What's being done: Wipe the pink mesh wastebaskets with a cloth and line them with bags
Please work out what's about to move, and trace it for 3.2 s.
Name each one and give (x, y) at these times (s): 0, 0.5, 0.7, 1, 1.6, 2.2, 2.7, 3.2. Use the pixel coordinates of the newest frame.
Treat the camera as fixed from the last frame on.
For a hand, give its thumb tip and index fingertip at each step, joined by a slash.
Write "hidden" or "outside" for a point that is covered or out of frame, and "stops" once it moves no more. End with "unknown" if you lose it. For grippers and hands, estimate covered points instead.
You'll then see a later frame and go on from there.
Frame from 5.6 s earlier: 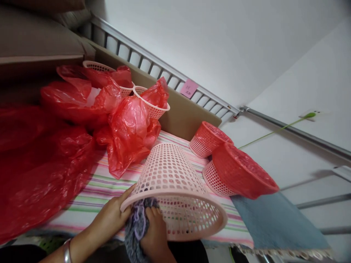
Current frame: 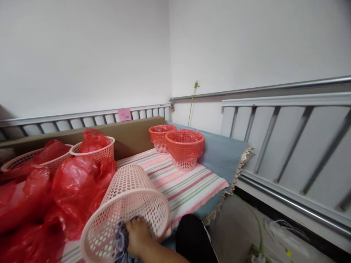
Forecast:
pink mesh wastebasket: (127, 208) (129, 208) (131, 209) (133, 206) (143, 214) (143, 222) (136, 212) (133, 213)
gray-purple cloth: (122, 243) (122, 248) (122, 252) (122, 254) (139, 229) (132, 235) (123, 232) (126, 241)
right hand: (130, 248)/(127, 228) (131, 246)/(127, 228) (131, 244)/(127, 228) (134, 240)/(127, 227) (131, 209)/(130, 204) (130, 210)/(128, 205) (121, 213)/(122, 206) (126, 218)/(124, 212)

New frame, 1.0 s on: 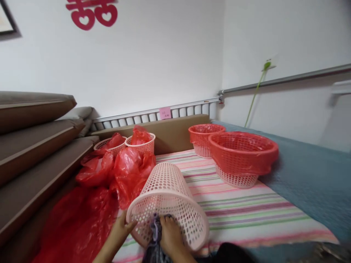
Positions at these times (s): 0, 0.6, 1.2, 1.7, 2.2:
pink mesh wastebasket: (167, 203) (176, 216) (176, 224) (170, 210) (167, 209)
gray-purple cloth: (155, 241) (171, 228) (165, 230) (157, 222) (159, 233)
left hand: (141, 219)/(137, 211) (140, 237)/(142, 220) outside/(150, 247) (146, 241)/(145, 228) (144, 242)/(145, 226)
right hand: (166, 235)/(160, 219) (164, 205)/(165, 200) (164, 205)/(163, 200) (157, 204)/(158, 198) (160, 211)/(158, 204)

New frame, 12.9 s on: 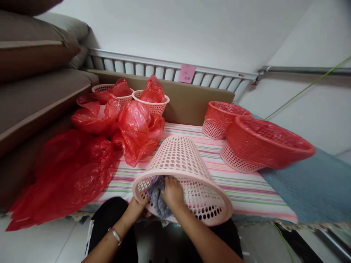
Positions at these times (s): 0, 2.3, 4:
pink mesh wastebasket: (180, 179) (172, 167) (174, 171)
gray-purple cloth: (157, 196) (161, 169) (161, 193)
left hand: (151, 194)/(151, 191) (149, 181)/(148, 181) (143, 185)/(146, 184)
right hand: (162, 187)/(163, 180) (165, 155)/(166, 149) (167, 185)/(167, 175)

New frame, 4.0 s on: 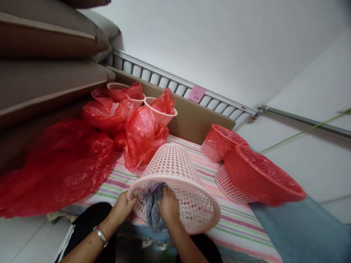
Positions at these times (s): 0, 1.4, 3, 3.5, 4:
gray-purple cloth: (153, 206) (152, 214) (150, 219) (152, 201) (153, 188)
right hand: (161, 198)/(162, 188) (159, 206)/(159, 195) (157, 212)/(156, 199) unknown

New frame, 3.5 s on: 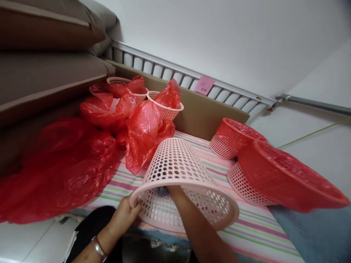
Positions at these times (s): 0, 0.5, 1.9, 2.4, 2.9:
pink mesh wastebasket: (180, 184) (181, 182) (183, 187) (182, 191) (184, 190)
gray-purple cloth: (160, 205) (160, 189) (160, 207) (156, 212) (168, 189)
left hand: (141, 200)/(145, 199) (149, 200)/(148, 194) (149, 201)/(151, 199) (143, 204)/(144, 211) (147, 206)/(147, 201)

